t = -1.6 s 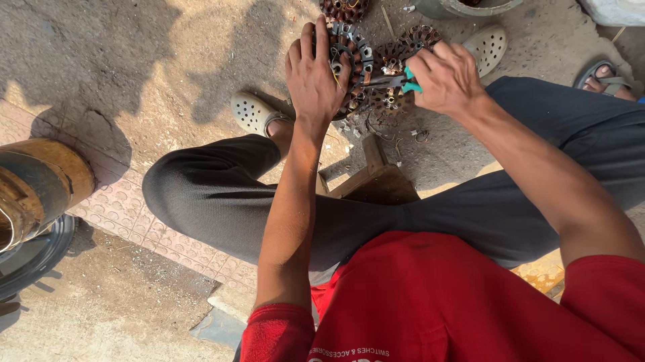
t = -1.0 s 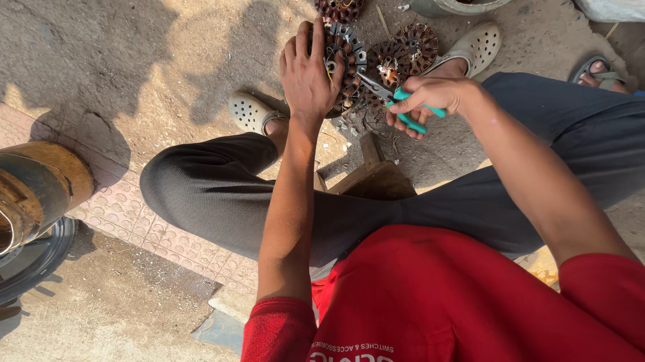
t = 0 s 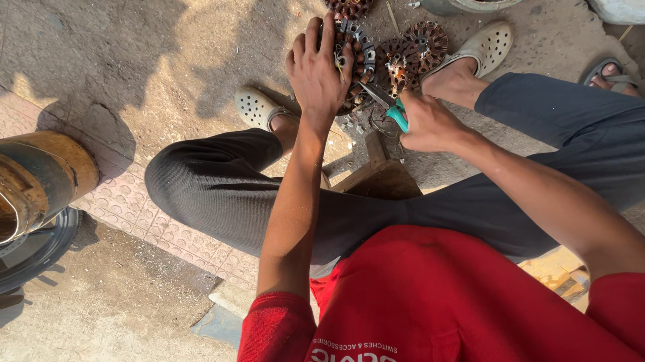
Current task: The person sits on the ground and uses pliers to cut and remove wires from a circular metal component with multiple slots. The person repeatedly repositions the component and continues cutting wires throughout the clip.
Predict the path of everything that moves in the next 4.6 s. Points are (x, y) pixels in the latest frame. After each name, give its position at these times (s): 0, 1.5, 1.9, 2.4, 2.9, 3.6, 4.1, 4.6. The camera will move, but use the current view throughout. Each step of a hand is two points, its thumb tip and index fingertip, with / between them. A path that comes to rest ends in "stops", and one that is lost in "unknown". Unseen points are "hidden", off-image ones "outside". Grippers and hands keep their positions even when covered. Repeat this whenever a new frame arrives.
teal-handled long-nose pliers: (391, 109) (424, 86) (402, 58) (403, 86) (399, 102) (400, 87) stops
left hand: (344, 47)/(325, 12) (337, 46)/(318, 8) (348, 34)/(313, 6) (356, 54)/(320, 10) (348, 54)/(328, 15) (348, 59)/(332, 17) (347, 59)/(333, 14) (348, 60)/(333, 10)
right hand: (411, 134)/(409, 112) (409, 100)/(409, 90) (404, 100)/(384, 63) (411, 123)/(393, 82) (408, 118)/(402, 93) (432, 97)/(422, 92) (405, 97)/(411, 86) (400, 100)/(405, 90)

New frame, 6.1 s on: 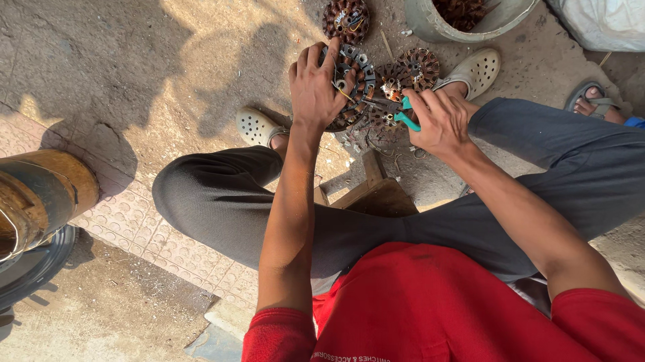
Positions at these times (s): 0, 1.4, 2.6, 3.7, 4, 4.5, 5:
teal-handled long-nose pliers: (397, 109) (383, 129) (385, 139) (503, 121) (503, 23) (394, 129) (398, 136)
left hand: (351, 72)/(333, 38) (355, 66)/(334, 35) (343, 80)/(331, 46) (341, 79)/(332, 42) (338, 78)/(330, 41) (344, 76)/(325, 38) (355, 65)/(329, 32)
right hand: (413, 113)/(405, 90) (380, 164)/(392, 111) (412, 176)/(395, 164) (484, 161)/(478, 128) (481, 39)/(484, 11) (401, 163)/(384, 136) (408, 168)/(395, 150)

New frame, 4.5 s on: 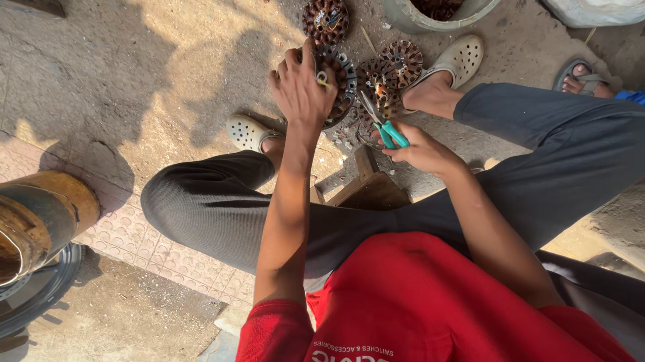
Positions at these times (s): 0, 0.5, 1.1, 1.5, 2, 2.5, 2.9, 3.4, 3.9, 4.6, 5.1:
teal-handled long-nose pliers: (381, 124) (387, 130) (388, 125) (383, 123) (386, 113) (395, 121) (390, 127) (387, 124) (390, 121) (387, 122) (381, 118)
slotted motor stator with yellow lead wire: (329, 85) (331, 85) (334, 87) (334, 90) (330, 90) (343, 89) (335, 86) (335, 87) (338, 87) (332, 88) (333, 87)
left hand: (327, 75)/(305, 39) (336, 63)/(307, 33) (336, 66)/(311, 39) (332, 68)/(312, 58) (331, 72)/(308, 42) (348, 75)/(325, 43) (341, 70)/(318, 43) (338, 68)/(317, 40) (339, 66)/(316, 38) (332, 67)/(312, 38) (333, 64)/(311, 37)
right hand: (391, 157)/(372, 131) (399, 160)/(385, 144) (402, 151)/(392, 129) (385, 124)/(386, 110) (383, 120)/(404, 118) (398, 142)/(391, 133) (403, 144)/(384, 135) (393, 126)/(389, 110) (390, 146)/(386, 137) (383, 145)/(370, 140) (380, 134)/(380, 138)

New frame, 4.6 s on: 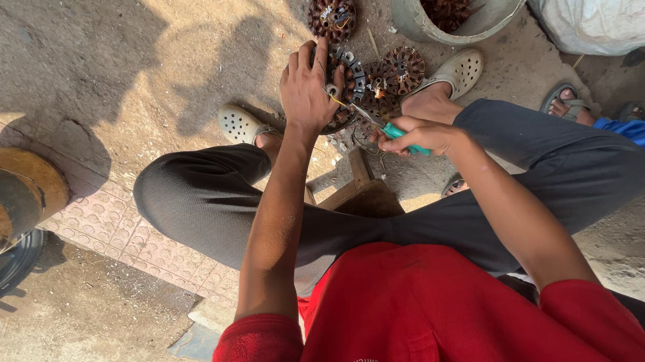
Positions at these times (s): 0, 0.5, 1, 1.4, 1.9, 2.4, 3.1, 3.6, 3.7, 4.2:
teal-handled long-nose pliers: (386, 128) (382, 124) (385, 114) (381, 119) (383, 123) (347, 164) (441, 83) (407, 104) (398, 123) (388, 132)
left hand: (338, 67)/(319, 35) (339, 64)/(319, 33) (337, 57)/(316, 28) (339, 58)/(319, 28) (347, 61)/(319, 30) (348, 65)/(318, 33) (346, 54)/(314, 23) (359, 65)/(303, 46) (357, 77)/(307, 48) (351, 77)/(326, 43)
right hand: (380, 151)/(367, 144) (380, 140)/(379, 144) (396, 121)/(397, 108) (396, 128)/(386, 101) (372, 136)/(387, 140) (360, 166)/(346, 177) (422, 92)/(416, 80) (397, 123)/(389, 110) (394, 138)/(385, 129) (397, 145)/(392, 133)

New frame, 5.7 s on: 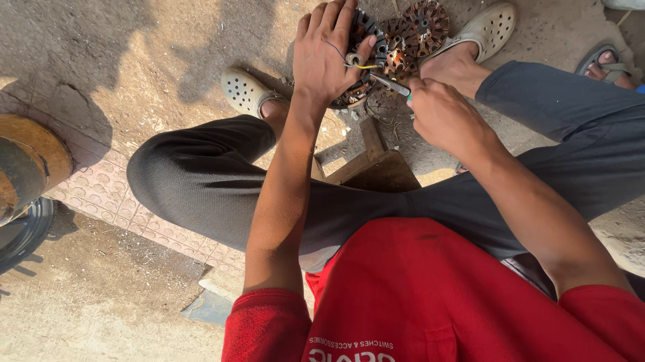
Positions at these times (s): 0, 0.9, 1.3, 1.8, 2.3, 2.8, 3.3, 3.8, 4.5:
teal-handled long-nose pliers: (402, 90) (401, 93) (412, 83) (401, 96) (399, 99) (397, 101) (448, 110) outside (399, 113)
left hand: (371, 38)/outside (350, 38)/outside (351, 34)/outside (355, 32)/outside (357, 27)/outside (357, 28)/outside (353, 31)/outside (350, 26)/outside (382, 40)/outside
right hand: (422, 108)/(419, 90) (414, 100)/(418, 85) (428, 81)/(429, 63) (396, 110)/(388, 129) (393, 117)/(383, 109) (401, 133)/(386, 127) (438, 154)/(420, 136) (464, 24)/outside (402, 136)/(394, 121)

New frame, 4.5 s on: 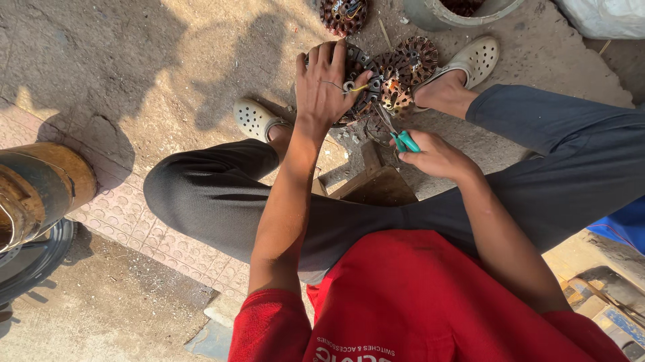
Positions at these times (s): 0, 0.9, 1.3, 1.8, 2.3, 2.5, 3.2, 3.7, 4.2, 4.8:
teal-handled long-nose pliers: (396, 136) (384, 134) (386, 139) (382, 143) (427, 129) (407, 155) (390, 135) (394, 131) (397, 148) (394, 148)
left hand: (375, 71)/(339, 36) (374, 71)/(343, 38) (374, 74)/(343, 40) (359, 73)/(343, 41) (359, 66)/(343, 35) stops
right hand: (400, 157)/(393, 143) (376, 137)/(381, 132) (376, 142)/(369, 156) (382, 173)/(379, 144) (419, 166)/(409, 129) (417, 176)/(397, 160) (395, 143)/(379, 142) (417, 154)/(377, 138) (405, 180)/(390, 141) (409, 184)/(384, 158)

